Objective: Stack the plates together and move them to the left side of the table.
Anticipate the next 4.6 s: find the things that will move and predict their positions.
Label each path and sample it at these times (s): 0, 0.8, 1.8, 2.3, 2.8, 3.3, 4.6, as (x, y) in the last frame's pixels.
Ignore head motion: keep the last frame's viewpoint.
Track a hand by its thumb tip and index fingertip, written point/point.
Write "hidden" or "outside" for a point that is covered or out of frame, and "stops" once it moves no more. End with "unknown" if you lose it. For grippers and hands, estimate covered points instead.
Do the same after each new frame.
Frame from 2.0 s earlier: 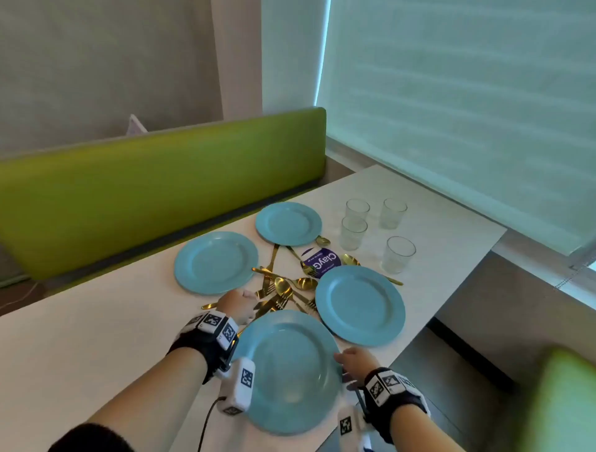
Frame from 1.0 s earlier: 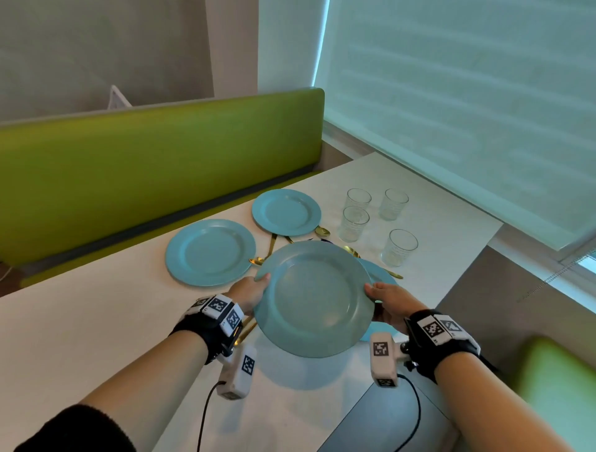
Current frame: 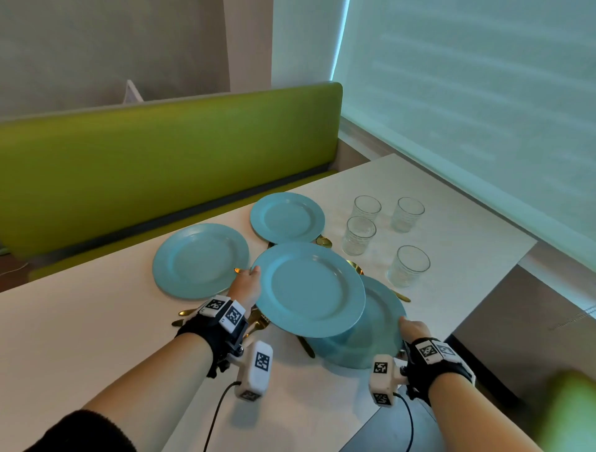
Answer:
light blue plate: (310, 288) (270, 283) (264, 240) (229, 232) (228, 239) stops
light blue plate: (365, 331) (235, 365) hidden hidden hidden hidden hidden
light blue plate: (200, 260) (200, 260) (200, 260) (167, 244) (172, 242) hidden hidden
light blue plate: (287, 217) (287, 217) (287, 217) (287, 217) (287, 217) (287, 217) (286, 247)
left hand: (255, 266)/(256, 275) (206, 263)/(208, 268) (175, 277)/(172, 289) (144, 242)/(152, 249) (174, 246)/(172, 252) (168, 227)/(179, 236) (166, 237)/(179, 242)
right hand: (399, 318)/(401, 333) (351, 278)/(345, 289) (300, 220)/(296, 227) (273, 211)/(267, 217) (276, 219)/(273, 226) (292, 223)/(291, 234) (287, 233)/(285, 243)

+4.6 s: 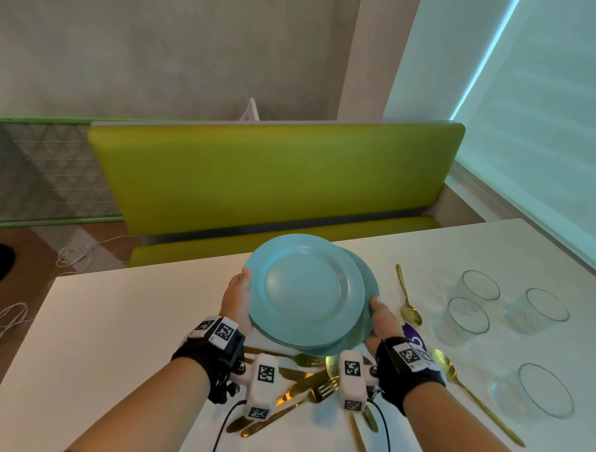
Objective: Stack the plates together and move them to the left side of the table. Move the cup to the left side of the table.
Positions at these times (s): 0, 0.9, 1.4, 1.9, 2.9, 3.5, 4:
light blue plate: (304, 289) (176, 366) (141, 371) (125, 337) (119, 322) stops
left hand: (245, 267)/(255, 273) (100, 344)/(113, 356) (57, 356)/(68, 363) (29, 322)/(45, 338) (34, 308)/(48, 325) (188, 293)/(189, 284) (336, 307)/(337, 300)
right hand: (370, 294)/(363, 302) (224, 358)/(207, 368) (178, 354)/(180, 370) (159, 322)/(183, 323) (154, 306)/(185, 308) (294, 339)/(296, 338) (497, 399)/(516, 411)

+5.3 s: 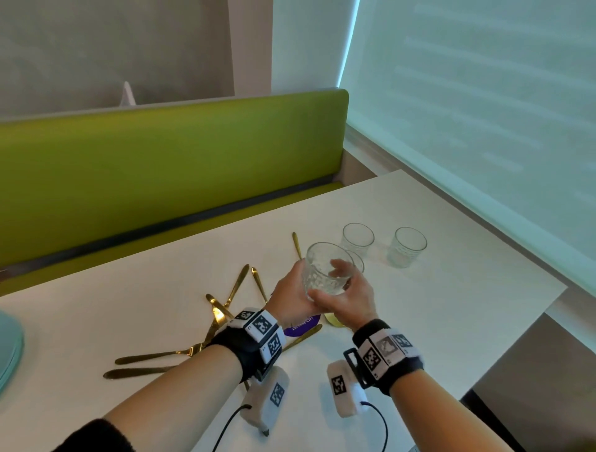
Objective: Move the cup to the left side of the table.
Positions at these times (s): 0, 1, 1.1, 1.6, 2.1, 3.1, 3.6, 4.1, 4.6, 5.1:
clear drinking glass: (327, 268) (201, 275) (197, 279) (118, 343) outside outside outside outside stops
clear drinking glass: (355, 265) (347, 269) (350, 270) (262, 299) outside outside outside outside stops
left hand: (338, 304)/(318, 263) (224, 296)/(196, 277) (220, 300)/(193, 280) (136, 381)/(106, 350) outside outside outside outside outside (183, 271)/(181, 256)
right hand: (314, 294)/(328, 263) (328, 285)/(352, 271) (329, 286)/(354, 273) (231, 332)/(266, 300) outside/(11, 439) outside outside outside (18, 420)/(66, 351) (290, 285)/(313, 272)

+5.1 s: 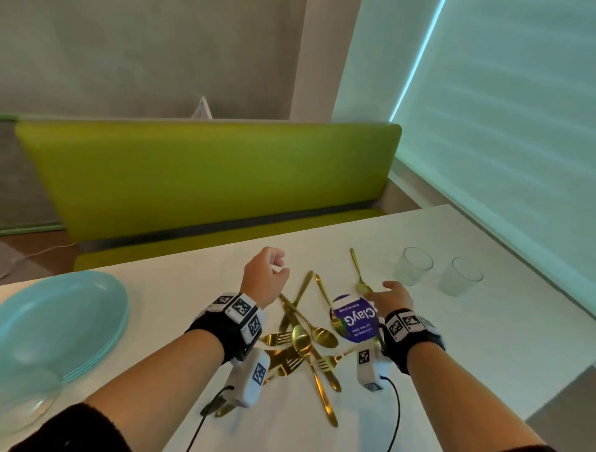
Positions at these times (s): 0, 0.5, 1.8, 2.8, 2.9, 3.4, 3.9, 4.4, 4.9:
clear drinking glass: (413, 266) (413, 266) (387, 259) (369, 257) (369, 258) (359, 268) (226, 367) outside outside
clear drinking glass: (461, 277) (461, 277) (461, 277) (462, 275) (463, 276) (455, 277) (307, 366) outside outside
left hand: (287, 265)/(283, 253) (331, 240)/(329, 240) (402, 276)/(381, 251) (387, 273)/(367, 254) (386, 274)/(365, 255) (379, 292)/(356, 264) (247, 420)/(218, 363) outside outside
right hand: (362, 293)/(381, 286) (400, 276)/(429, 274) (384, 274)/(391, 259) (444, 281)/(468, 280) (445, 281)/(467, 280) (435, 286)/(457, 279) (285, 385)/(315, 351) outside/(140, 433) outside

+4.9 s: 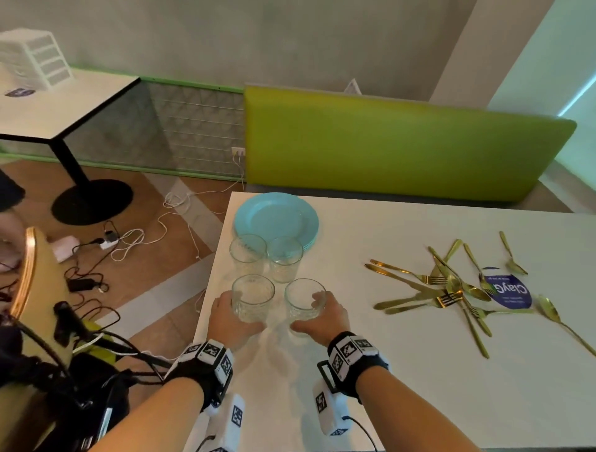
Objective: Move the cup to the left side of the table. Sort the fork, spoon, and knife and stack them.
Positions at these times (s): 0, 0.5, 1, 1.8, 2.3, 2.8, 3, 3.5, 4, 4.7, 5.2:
clear drinking glass: (252, 298) (244, 293) (244, 291) (244, 289) (240, 281) stops
clear drinking glass: (304, 302) (290, 294) (285, 290) (284, 289) (281, 281) stops
gold fork: (412, 273) (412, 273) (412, 273) (412, 273) (412, 273) (412, 273) (412, 273) (412, 273) (412, 273) (417, 235) (409, 239)
left hand: (264, 328)/(239, 297) (255, 322)/(235, 288) (252, 318)/(233, 283) (255, 315)/(231, 285) (269, 306)/(213, 261) (316, 234)/(290, 212) (356, 239)/(351, 222) (403, 261)/(399, 257) (407, 266)/(409, 270) (409, 240)/(408, 241) (402, 242)/(402, 245)
right hand: (292, 324)/(313, 297) (278, 319)/(298, 290) (274, 313)/(295, 284) (272, 314)/(295, 282) (287, 317)/(311, 275) (349, 298)/(367, 261) (401, 302)/(414, 280) (483, 295)/(484, 292) (475, 290)/(478, 293) (434, 291)/(439, 302) (429, 305)/(429, 313)

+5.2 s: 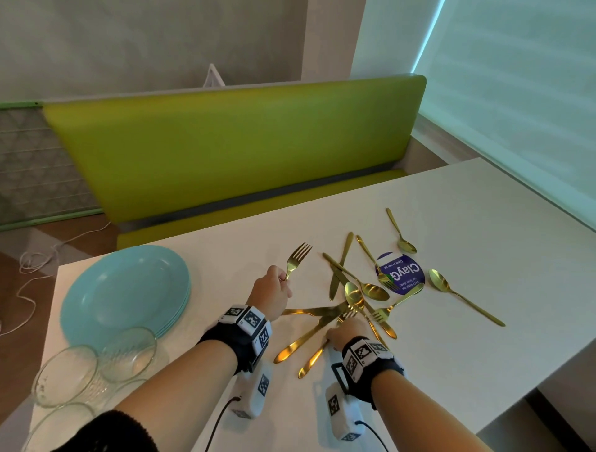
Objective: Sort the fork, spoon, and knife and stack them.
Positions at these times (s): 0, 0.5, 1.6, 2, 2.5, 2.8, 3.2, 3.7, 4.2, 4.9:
gold fork: (289, 270) (290, 281) (309, 266) (313, 266) (318, 267) (319, 265) (323, 264) (319, 259) (296, 254) (291, 256)
gold fork: (326, 344) (304, 290) (314, 263) (318, 263) (323, 264) (325, 262) (328, 261) (324, 257) (298, 250) (294, 252)
gold fork: (397, 303) (397, 303) (397, 303) (400, 308) (405, 324) (399, 294) (342, 263) (330, 256) (302, 246) (298, 246)
left hand: (283, 276)/(286, 275) (293, 286)/(296, 292) (307, 273)/(309, 278) (313, 272)/(314, 278) (315, 276)/(320, 279) (317, 274)/(322, 279) (328, 274)/(332, 279) (320, 276)/(326, 276) (295, 261)/(301, 266) (290, 262)/(295, 267)
right hand: (332, 330)/(335, 337) (298, 292)/(306, 305) (403, 293)/(407, 299) (396, 304)/(390, 304) (396, 323)/(398, 318) (370, 290)/(375, 290) (326, 265)/(332, 272) (318, 259)/(323, 265) (376, 259)/(379, 262) (379, 261)/(381, 261)

